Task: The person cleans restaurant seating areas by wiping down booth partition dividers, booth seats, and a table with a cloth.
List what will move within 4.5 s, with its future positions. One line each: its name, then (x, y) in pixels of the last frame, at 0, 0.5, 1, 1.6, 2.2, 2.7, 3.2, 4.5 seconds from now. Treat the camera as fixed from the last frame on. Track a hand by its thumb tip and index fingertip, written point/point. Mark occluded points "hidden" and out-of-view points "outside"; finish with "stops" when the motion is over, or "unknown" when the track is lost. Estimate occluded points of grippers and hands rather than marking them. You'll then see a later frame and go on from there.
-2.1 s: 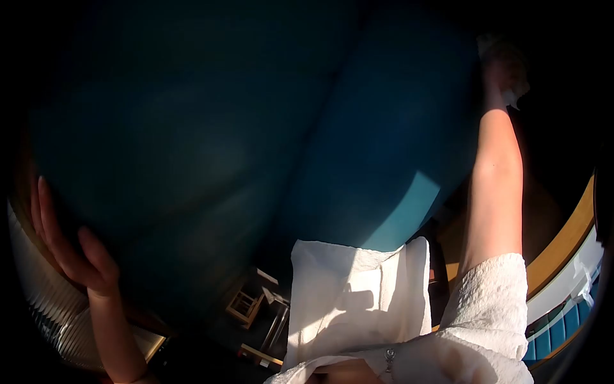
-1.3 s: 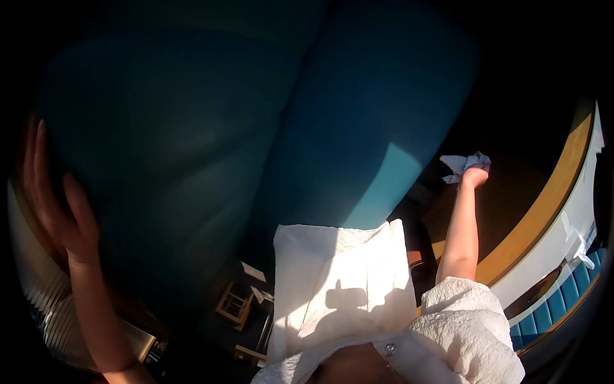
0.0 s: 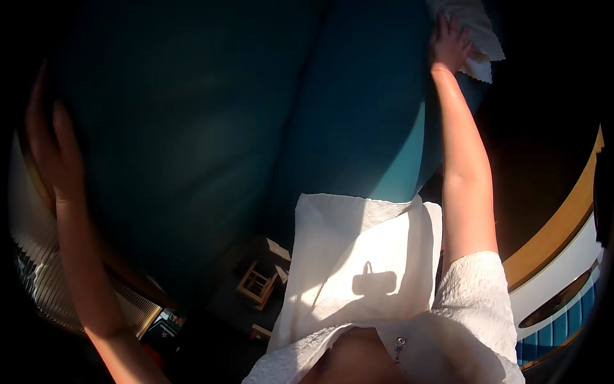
white cleaning cloth: (468, 35) (440, 108) (362, 219) (442, 121) (295, 187) (366, 224) (290, 236) (427, 174)
right hand: (434, 31)/(439, 15) (419, 126)/(424, 112) (332, 233)/(330, 227) (425, 113)/(442, 106) (283, 209)/(278, 201) (351, 226)/(356, 221) (288, 248)/(283, 242) (419, 173)/(436, 173)

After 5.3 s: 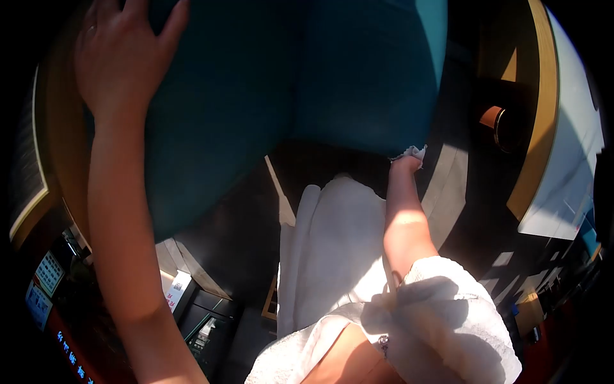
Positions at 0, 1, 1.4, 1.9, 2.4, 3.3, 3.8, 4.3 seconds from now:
white cleaning cloth: (412, 156) (340, 71) (431, 109) (392, 38) (429, 127) (307, 122) outside outside
left hand: outside outside (164, 3)/outside (165, 4)/outside (167, 4)/outside (105, 230)/(98, 216) (110, 240)/(94, 220) (96, 84)/(79, 39)
right hand: (422, 154)/(415, 144) (340, 99)/(336, 81) (431, 111)/(430, 107) (383, 65)/(378, 49) (435, 114)/(427, 113) (290, 107)/(291, 103) outside outside

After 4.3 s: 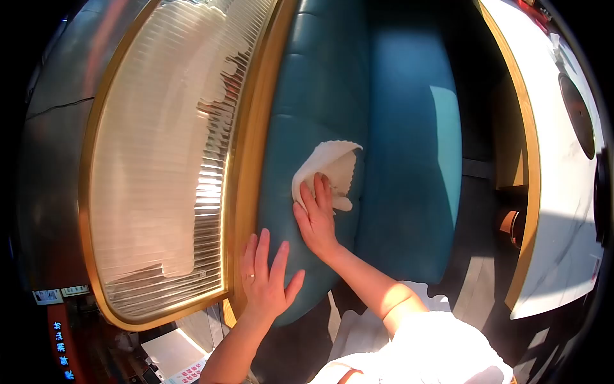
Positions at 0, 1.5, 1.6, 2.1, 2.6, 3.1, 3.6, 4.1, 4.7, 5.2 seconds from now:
white cleaning cloth: (327, 173) (341, 66) (327, 18) (374, 84) (360, 258) (382, 249) (380, 164) outside (377, 32) outside
left hand: (297, 270)/(284, 245) (311, 130)/(291, 103) (312, 132)/(291, 105) (315, 137)/(291, 110) (313, 130)/(296, 103) (317, 118)/(299, 98) (311, 120)/(293, 98) (330, 50)/(310, 31) (326, 1)/outside (325, 5)/outside
right hand: (304, 201)/(310, 180) (317, 84)/(324, 68) (305, 35)/(307, 23) (368, 82)/(365, 89) (350, 252)/(343, 256) (393, 235)/(379, 239) (392, 146)/(380, 144) outside (371, 30)/(371, 36) outside

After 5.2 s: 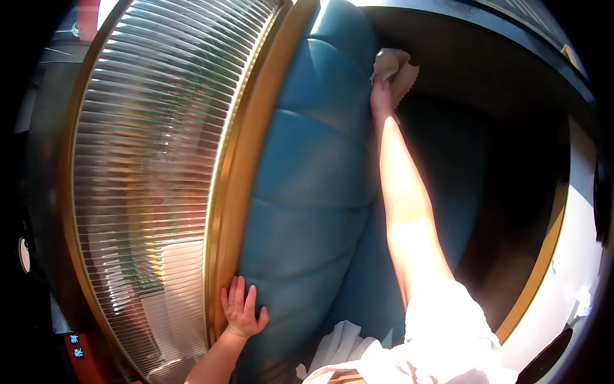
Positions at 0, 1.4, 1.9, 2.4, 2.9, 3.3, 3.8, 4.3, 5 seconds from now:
white cleaning cloth: (394, 74) (374, 263) (314, 364) (320, 363) (329, 362) outside outside outside outside
left hand: (262, 308)/(250, 286) (257, 345)/(250, 339) (245, 370)/(236, 368) unknown
right hand: (374, 72)/(375, 66) (384, 270)/(386, 260) (314, 365)/(309, 360) unknown

